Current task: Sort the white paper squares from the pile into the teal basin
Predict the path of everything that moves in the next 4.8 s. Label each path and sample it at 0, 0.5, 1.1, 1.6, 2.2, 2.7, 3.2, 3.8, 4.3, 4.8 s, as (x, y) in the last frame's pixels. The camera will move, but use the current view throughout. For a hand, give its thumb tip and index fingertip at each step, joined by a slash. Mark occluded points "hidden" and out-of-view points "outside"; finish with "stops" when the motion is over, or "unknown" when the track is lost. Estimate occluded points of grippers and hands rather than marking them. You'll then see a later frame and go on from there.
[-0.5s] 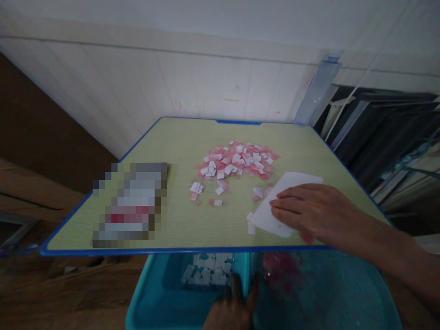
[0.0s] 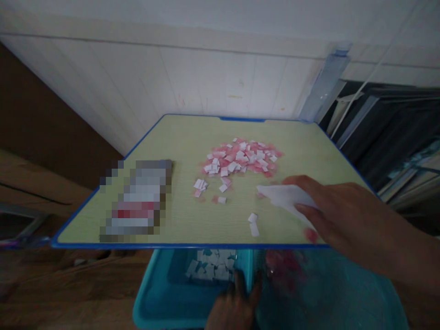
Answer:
white plastic scraper card: (289, 199) (294, 230) (252, 236) (246, 231) (334, 186) (318, 200) (325, 221) (314, 244) (329, 178) (304, 198)
white paper square: (254, 230) (254, 230) (220, 245) (219, 249) hidden hidden hidden hidden hidden hidden
white paper square: (252, 218) (252, 218) (214, 241) (211, 249) hidden hidden hidden hidden hidden hidden
white paper square: (297, 179) (297, 179) (297, 179) (297, 179) (297, 179) (297, 179) (297, 179) (297, 179) (297, 179) (287, 207)
left hand: (241, 298)/(259, 274) (242, 296)/(260, 272) (243, 300)/(261, 272) (243, 298)/(261, 272) (235, 298)/(256, 275) (228, 298)/(253, 274) (230, 301)/(254, 272) (234, 300)/(256, 271) (230, 301)/(254, 272) unknown
right hand: (304, 207)/(281, 190) (282, 212)/(271, 197) (247, 220)/(238, 208) (238, 221)/(223, 211) (337, 175)/(329, 188) (315, 193)/(308, 196) (319, 216)/(312, 217) (345, 256)/(321, 252) (341, 181)/(332, 177) (318, 199)/(308, 194)

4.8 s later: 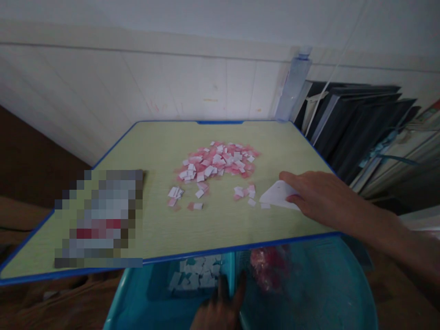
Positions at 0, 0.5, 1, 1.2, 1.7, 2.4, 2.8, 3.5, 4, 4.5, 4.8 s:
white plastic scraper card: (280, 195) (269, 205) (251, 223) (219, 238) (194, 252) (257, 188) (274, 194) (275, 188) (281, 190) (259, 216) (244, 235)
white paper square: (265, 206) (253, 225) (234, 231) (206, 250) (181, 259) hidden hidden hidden hidden hidden hidden
white paper square: (252, 202) (252, 202) (252, 202) (252, 202) (252, 202) (252, 202) (270, 221) (279, 233) (279, 233) (243, 235) (227, 235)
white paper square: hidden hidden hidden hidden hidden hidden (252, 193) (261, 200) stops
right hand: (293, 195)/(284, 191) (287, 204)/(275, 201) (273, 221)/(261, 222) (239, 236)/(234, 245) (220, 244)/(213, 258) (269, 188)/(262, 190) (286, 189)/(282, 194) (291, 183)/(286, 189) (297, 189)/(293, 193) unknown

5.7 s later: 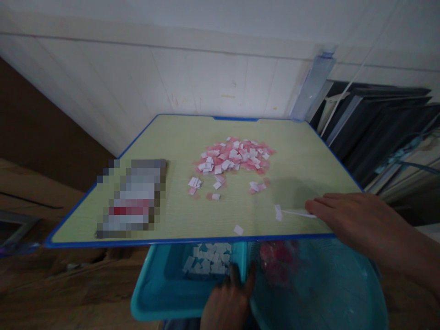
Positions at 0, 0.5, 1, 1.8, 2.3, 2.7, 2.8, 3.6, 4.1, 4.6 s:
white plastic scraper card: (300, 214) (235, 231) (231, 205) (253, 188) (283, 204) (266, 189) (261, 187) (277, 199) (281, 186) (279, 187)
white paper square: (239, 229) (222, 231) (203, 239) hidden hidden hidden hidden hidden hidden hidden
white paper square: (278, 213) (226, 228) (211, 239) hidden hidden hidden hidden hidden hidden hidden
white paper square: hidden hidden hidden hidden hidden hidden hidden (261, 201) (287, 193) (294, 201)
right hand: (328, 215)/(304, 217) (254, 229)/(251, 240) (239, 200)/(224, 192) (267, 188)/(251, 184) (301, 200)/(287, 206) (282, 185)/(273, 189) (278, 185)/(267, 190) (294, 195)/(279, 198) (301, 185)/(290, 187) (297, 184)/(285, 188)

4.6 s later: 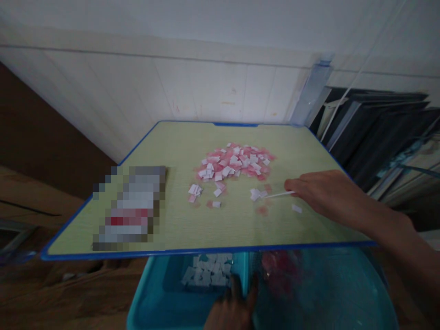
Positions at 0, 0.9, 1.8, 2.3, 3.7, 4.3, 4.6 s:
white plastic scraper card: (281, 194) (286, 188) (279, 186) (297, 193) (291, 197) (301, 187) (304, 202)
white paper square: (296, 209) (296, 209) (296, 209) (296, 209) (296, 209) (284, 191) (283, 190)
small pink film pieces: (263, 211) (269, 214) (269, 214) (269, 214) (272, 217) stops
right hand: (300, 191)/(288, 195) (302, 186)/(294, 191) (295, 181)/(291, 187) (311, 186)/(306, 192) (310, 192)/(298, 197) (323, 188)/(311, 189) (324, 205)/(317, 208)

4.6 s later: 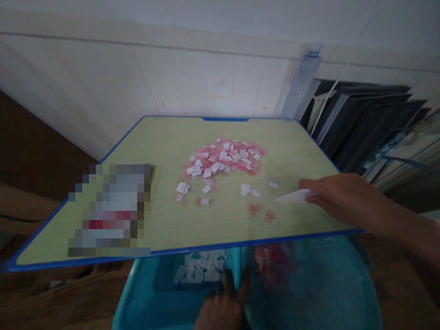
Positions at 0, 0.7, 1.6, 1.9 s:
white plastic scraper card: (294, 196) (274, 195) (265, 185) (265, 190)
white paper square: (255, 192) (257, 196) (267, 184) (267, 184)
right hand: (313, 198)/(307, 201) (292, 190)/(281, 196) (284, 183)/(277, 188) (285, 185)/(274, 189)

